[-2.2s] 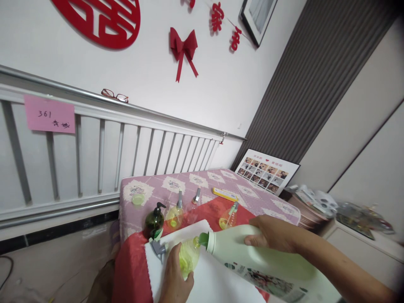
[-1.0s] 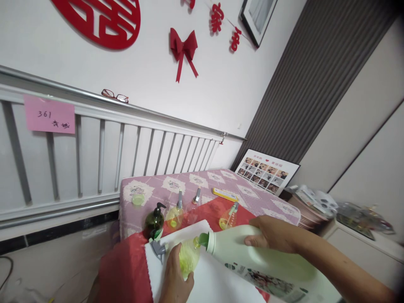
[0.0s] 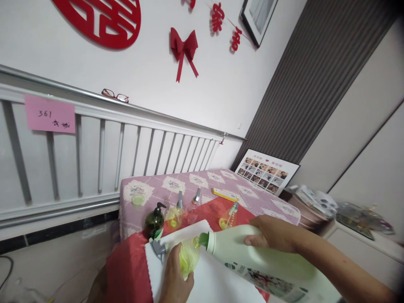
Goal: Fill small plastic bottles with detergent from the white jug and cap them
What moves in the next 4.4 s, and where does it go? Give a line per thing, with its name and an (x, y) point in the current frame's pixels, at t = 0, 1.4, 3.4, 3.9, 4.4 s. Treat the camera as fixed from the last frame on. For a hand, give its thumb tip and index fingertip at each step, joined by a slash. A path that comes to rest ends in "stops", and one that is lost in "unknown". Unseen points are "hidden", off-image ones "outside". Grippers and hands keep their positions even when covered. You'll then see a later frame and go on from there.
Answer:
white detergent jug: (268, 264) (267, 272) (235, 248) stops
yellow plastic bottle: (189, 256) (187, 257) hidden hidden (193, 289)
gray spray head with pale yellow trigger: (158, 249) (158, 249) (158, 249) (189, 227) (275, 257)
right hand: (247, 240)/(255, 241) (249, 247)/(256, 248) (172, 246)/(167, 243) (195, 239)/(189, 226) (259, 262)/(256, 252)

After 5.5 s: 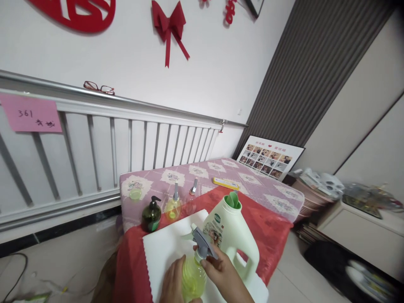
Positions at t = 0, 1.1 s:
right hand: (199, 258)/(195, 246) (198, 266)/(195, 253)

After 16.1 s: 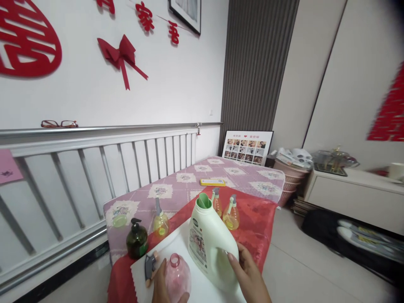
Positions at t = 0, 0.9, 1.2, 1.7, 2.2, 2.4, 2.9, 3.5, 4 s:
white detergent jug: (212, 244) (216, 242) (223, 248) (227, 255) (228, 253) (229, 253) (230, 252) (230, 250) (229, 248)
pink plastic bottle: (177, 277) (183, 268) (179, 265) (182, 264) stops
right hand: (228, 251)/(228, 243) (227, 237)/(227, 232) (232, 239)/(232, 235) (233, 243)/(237, 244) (224, 243)/(231, 240) (223, 243)/(231, 238) (224, 239)/(237, 235) (222, 236)/(233, 233) (222, 235)/(231, 230)

